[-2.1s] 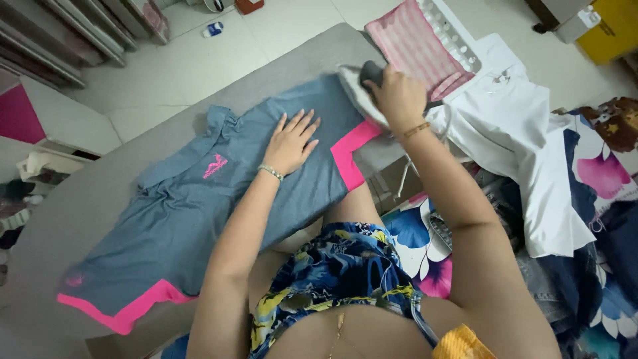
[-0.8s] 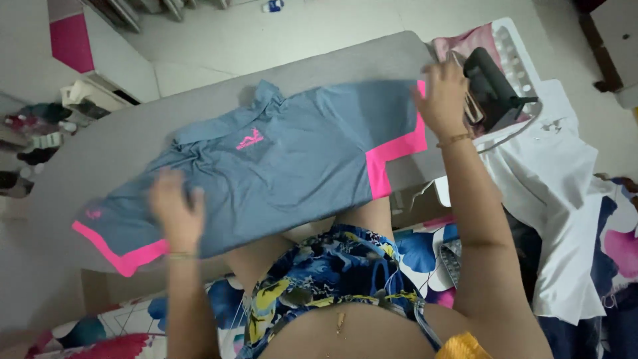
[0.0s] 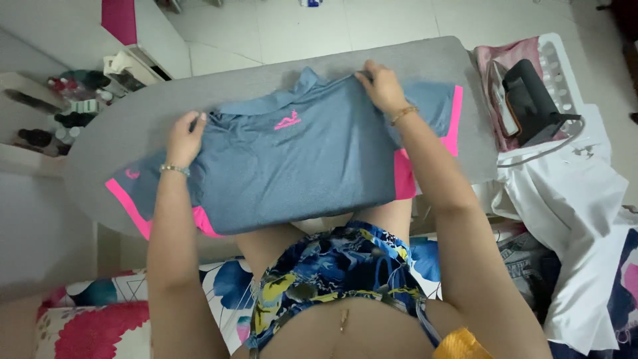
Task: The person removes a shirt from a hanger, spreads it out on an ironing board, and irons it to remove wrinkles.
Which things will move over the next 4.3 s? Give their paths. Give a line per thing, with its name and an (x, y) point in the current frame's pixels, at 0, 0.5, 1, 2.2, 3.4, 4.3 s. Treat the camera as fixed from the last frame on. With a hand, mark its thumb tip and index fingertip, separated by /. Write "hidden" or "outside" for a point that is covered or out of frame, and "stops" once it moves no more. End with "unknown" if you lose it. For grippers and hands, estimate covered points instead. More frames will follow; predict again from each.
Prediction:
gray-blue polo shirt with pink trim: (294, 163) (305, 138) (311, 153) (311, 152) (297, 154) (299, 153)
left hand: (204, 118)/(200, 118) (193, 78)/(191, 78) (170, 142)/(159, 137) (234, 224)/(224, 224) (206, 122)/(191, 117) (216, 111)/(208, 110)
right hand: (359, 77)/(364, 69) (399, 47)/(407, 47) (437, 140)/(450, 143) (417, 205)/(413, 205) (256, 97)/(249, 82) (241, 76)/(254, 69)

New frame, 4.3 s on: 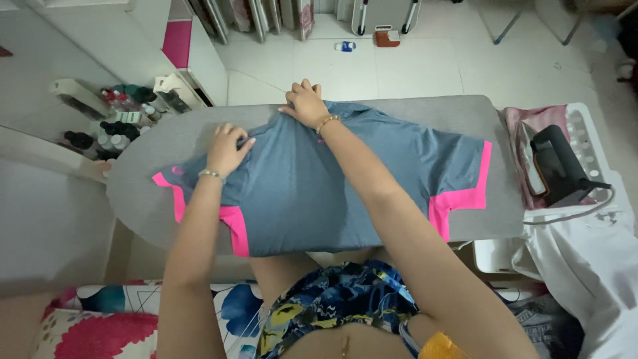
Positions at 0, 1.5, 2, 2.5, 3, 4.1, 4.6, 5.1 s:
left hand: (251, 139)/(243, 136) (251, 130)/(244, 126) (243, 128)/(231, 127) (221, 237)/(217, 243) (237, 229)/(234, 244) (273, 153)/(262, 132) (243, 131)/(230, 129) (324, 164)/(326, 138)
right hand: (279, 109)/(292, 104) (413, 128)/(422, 127) (435, 111)/(447, 116) (431, 249)/(448, 257) (429, 241)/(428, 249) (393, 156)/(406, 136) (376, 130)/(386, 109) (361, 148)/(370, 120)

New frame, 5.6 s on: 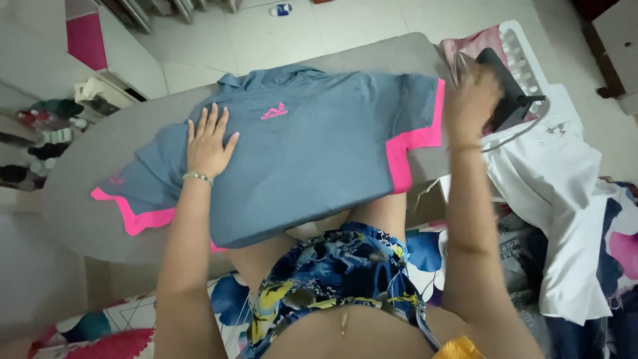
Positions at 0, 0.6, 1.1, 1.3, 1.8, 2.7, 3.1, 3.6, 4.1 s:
black and white steam iron: (495, 90) (489, 71) (346, 105) (344, 99) (381, 102) (414, 116) (399, 120) (353, 98) (353, 88)
left hand: (236, 135)/(224, 109) (230, 126)/(216, 105) (228, 123)/(215, 105) (228, 123)/(215, 105) (232, 109)/(222, 96) (310, 62)/(302, 68) (295, 51)/(290, 58) (287, 56)/(288, 55) (284, 55)/(284, 54)
right hand: (443, 90)/(467, 72) (468, 53)/(494, 43) (331, 94)/(353, 91) (332, 87)/(354, 79) (371, 87)/(389, 87) (401, 116)/(423, 116) (382, 119)/(404, 119) (339, 90)/(355, 84) (337, 80)/(352, 72)

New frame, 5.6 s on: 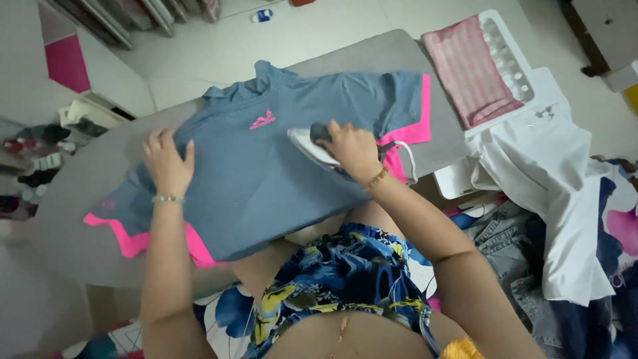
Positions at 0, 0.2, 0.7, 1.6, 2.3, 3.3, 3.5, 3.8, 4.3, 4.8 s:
black and white steam iron: (329, 150) (327, 145) (335, 188) (341, 194) (388, 182) (414, 196) (413, 185) (382, 174) (291, 125) (306, 112)
left hand: (192, 141)/(174, 130) (174, 160)/(149, 151) (149, 166)/(138, 166) (142, 166)/(135, 168) stops
right hand: (322, 144)/(336, 132) (318, 141)/(332, 125) (327, 195)/(334, 173) (331, 203)/(348, 186) (382, 176)/(405, 178) (413, 190)/(440, 192) (411, 178)/(438, 180) (380, 176)/(398, 158) (282, 118)/(300, 107) (297, 99)/(313, 83)

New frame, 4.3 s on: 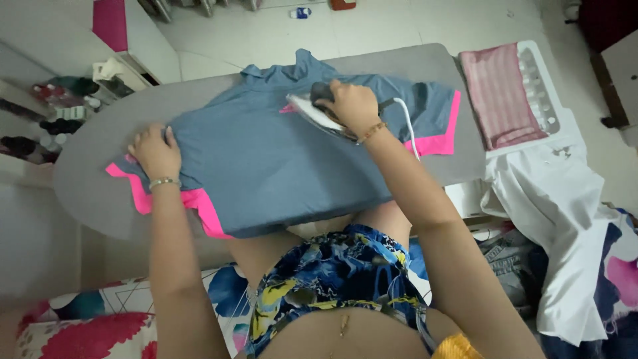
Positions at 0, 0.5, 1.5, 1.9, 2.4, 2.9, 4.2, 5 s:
black and white steam iron: (327, 112) (342, 102) (309, 209) (344, 182) (320, 128) (270, 104) (243, 128) (246, 140)
left hand: (167, 128)/(163, 130) (167, 129)/(164, 131) (166, 133)/(162, 135) (165, 132)/(162, 134) (166, 131)/(162, 134) (163, 133)/(159, 134) (159, 130)/(155, 133) (158, 161)/(138, 157)
right hand: (319, 104)/(339, 96) (337, 87)/(354, 74) (313, 219)/(305, 202) (345, 188)/(350, 169) (322, 128)/(333, 113) (251, 91)/(270, 80) (233, 124)/(240, 103) (233, 136)/(244, 121)

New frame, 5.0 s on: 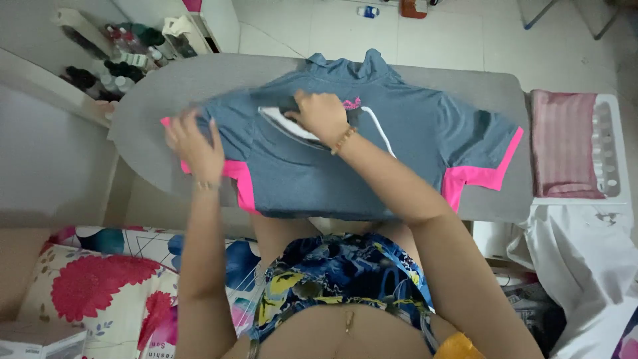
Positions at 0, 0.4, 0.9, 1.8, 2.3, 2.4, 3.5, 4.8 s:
black and white steam iron: (301, 124) (297, 148) (294, 144) (290, 197) (331, 137) (331, 155) (395, 173) (315, 95)
left hand: (215, 122)/(198, 115) (250, 203)/(242, 211) (224, 209)/(234, 225) (227, 213)/(238, 222) (235, 211)/(241, 220) (231, 212)/(237, 217) (318, 164)/(318, 139) (231, 106)/(228, 97)
right hand: (290, 117)/(304, 105) (292, 147)/(300, 129) (290, 145)/(298, 128) (290, 206)/(287, 189) (323, 139)/(336, 125) (329, 157)/(341, 143) (396, 171)/(413, 162) (306, 86)/(321, 79)

